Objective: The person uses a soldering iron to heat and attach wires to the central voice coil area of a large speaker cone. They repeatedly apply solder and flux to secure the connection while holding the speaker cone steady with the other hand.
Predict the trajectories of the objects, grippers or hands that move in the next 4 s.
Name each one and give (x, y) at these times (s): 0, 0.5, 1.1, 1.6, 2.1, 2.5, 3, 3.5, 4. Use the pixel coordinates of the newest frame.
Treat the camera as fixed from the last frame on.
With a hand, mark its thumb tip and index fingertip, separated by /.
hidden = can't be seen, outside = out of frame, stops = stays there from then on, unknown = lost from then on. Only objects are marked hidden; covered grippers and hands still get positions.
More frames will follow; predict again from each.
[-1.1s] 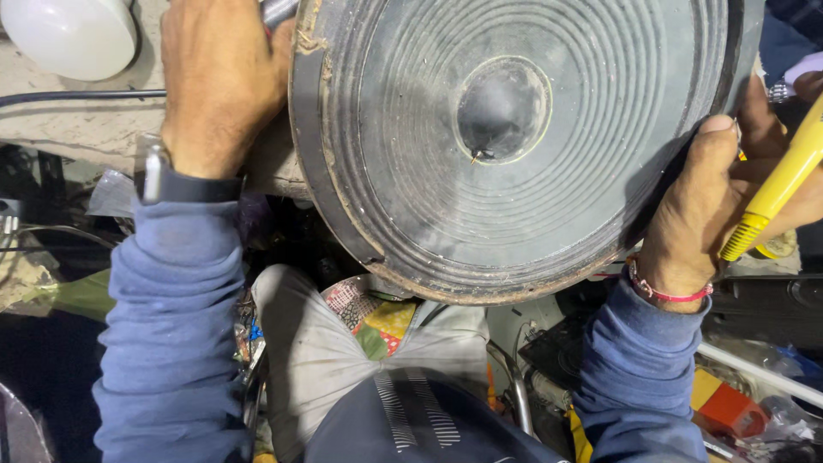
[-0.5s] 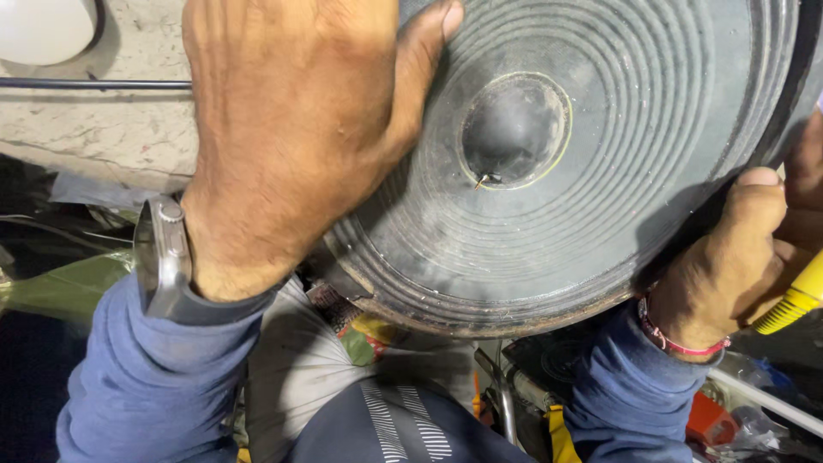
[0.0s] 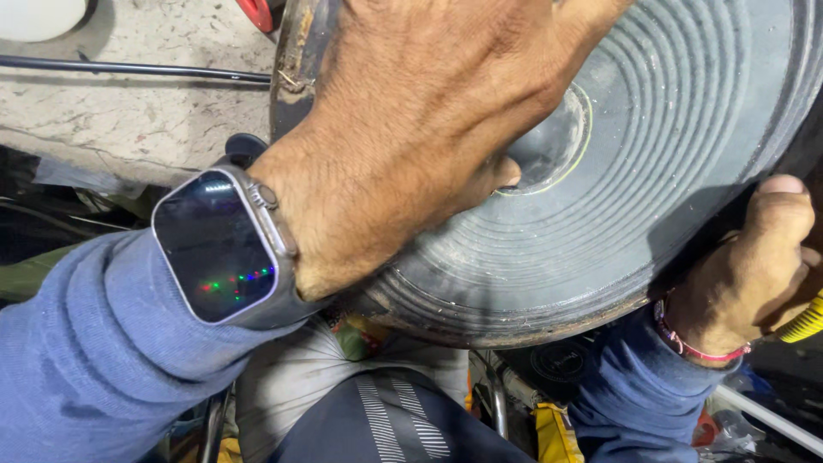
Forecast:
yellow soldering iron: (810, 318) (817, 313) (802, 409) (716, 287) (701, 238) outside (755, 383) (689, 307) (703, 311)
large grey speaker: (530, 129) (532, 126) (530, 82) (557, 76) (541, 65) (535, 123) (437, 88) (582, 126) (519, 111)
left hand: (490, 125)/(578, 8) (570, 75)/outside (624, 149)/(626, 123) (783, 306)/(756, 292) (772, 226)/(734, 217) (602, 99)/(582, 90) (429, 115)/(424, 133) (534, 132)/(600, 1) (495, 126)/(432, 16)
right hand: (778, 202)/(741, 220) (781, 189)/(760, 194) (789, 353)/outside (761, 308)/(737, 286) (735, 259)/(718, 233) outside (797, 400)/(778, 397) (707, 311)/(665, 305) (725, 326)/(692, 335)

